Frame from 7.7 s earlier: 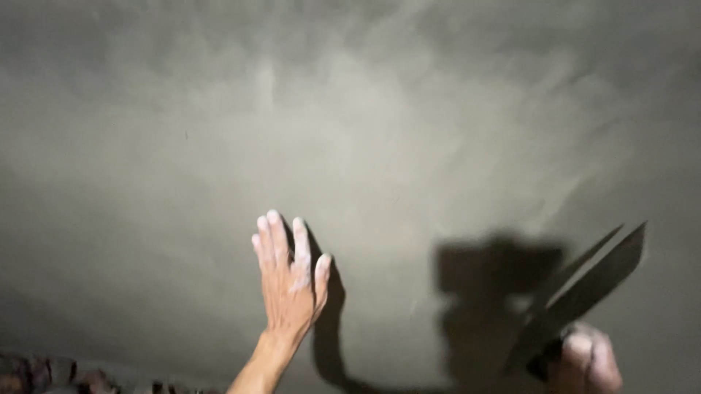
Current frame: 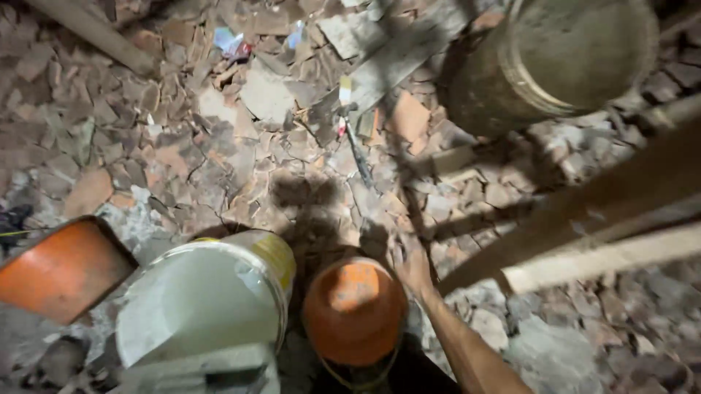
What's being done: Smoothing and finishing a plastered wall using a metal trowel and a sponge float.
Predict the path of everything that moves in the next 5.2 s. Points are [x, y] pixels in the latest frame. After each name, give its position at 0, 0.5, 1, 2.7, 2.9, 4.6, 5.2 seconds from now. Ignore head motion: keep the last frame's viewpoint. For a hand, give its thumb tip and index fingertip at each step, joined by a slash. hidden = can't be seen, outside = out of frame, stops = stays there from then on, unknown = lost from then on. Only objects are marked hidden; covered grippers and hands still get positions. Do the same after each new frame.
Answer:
orange sponge float: [371, 124] [393, 126] [336, 284] hidden hidden hidden hidden
right hand: [395, 245]/[397, 231] [393, 145]/[395, 142] [377, 286]/[373, 290] outside unknown

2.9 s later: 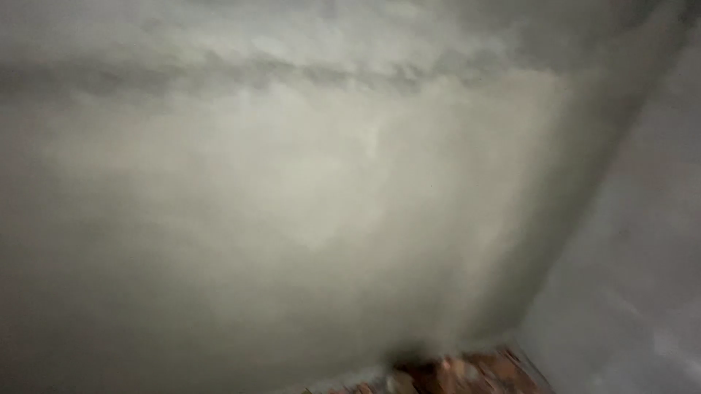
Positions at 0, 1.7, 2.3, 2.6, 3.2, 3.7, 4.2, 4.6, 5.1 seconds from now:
orange sponge float: hidden [281, 175] [251, 22] [199, 28] [205, 31] [194, 38] [209, 31] [212, 48] [207, 41]

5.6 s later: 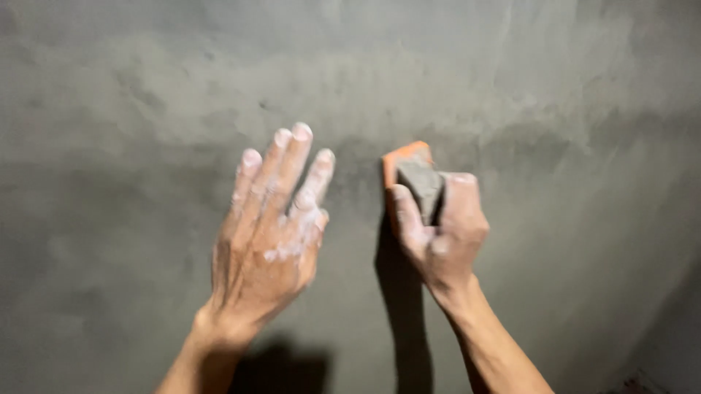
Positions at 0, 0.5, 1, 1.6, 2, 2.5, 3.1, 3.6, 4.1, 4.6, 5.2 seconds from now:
orange sponge float: [413, 183] [417, 232] [509, 162] [489, 192] [529, 171] [564, 100] [576, 162] [563, 137] [402, 243] [465, 219] [348, 276]
left hand: [317, 213]/[324, 158] [319, 198]/[334, 145] [321, 204]/[340, 154] [322, 203]/[329, 151] [319, 206]/[324, 156] [322, 203]/[315, 154] [324, 213]/[317, 162] [338, 208]/[337, 162] [337, 211]/[354, 163] [321, 213]/[338, 168] [305, 258]/[322, 211]
right hand: [404, 195]/[433, 190] [416, 238]/[435, 228] [493, 177]/[513, 188] [494, 193]/[516, 194] [525, 173]/[546, 173] [544, 140]/[569, 132] [567, 171]/[589, 169] [541, 156]/[561, 161] [429, 242]/[443, 223] [458, 225]/[481, 227] [366, 277]/[388, 260]

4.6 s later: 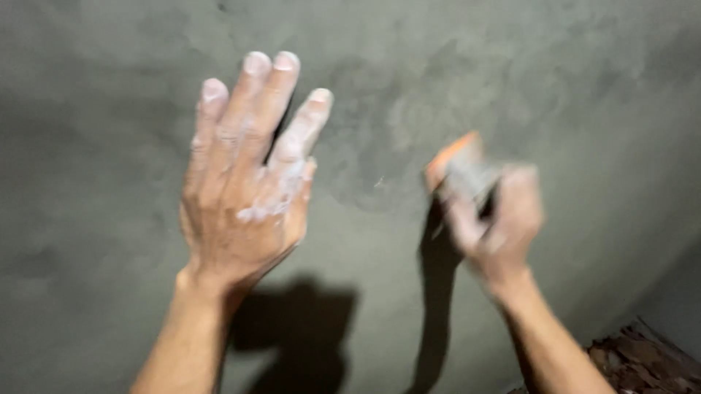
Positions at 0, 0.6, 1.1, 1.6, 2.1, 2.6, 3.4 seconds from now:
orange sponge float: [461, 172] [326, 223] [275, 188] [188, 96] [121, 258] [165, 174] [358, 112]
left hand: [297, 149]/[318, 93] [274, 197]/[293, 140] outside outside unknown
right hand: [453, 178]/[477, 181] [346, 226]/[371, 208] [258, 208]/[284, 188] [214, 176]/[225, 161] [168, 246]/[158, 213] [144, 194]/[157, 152] [330, 154]/[357, 152]

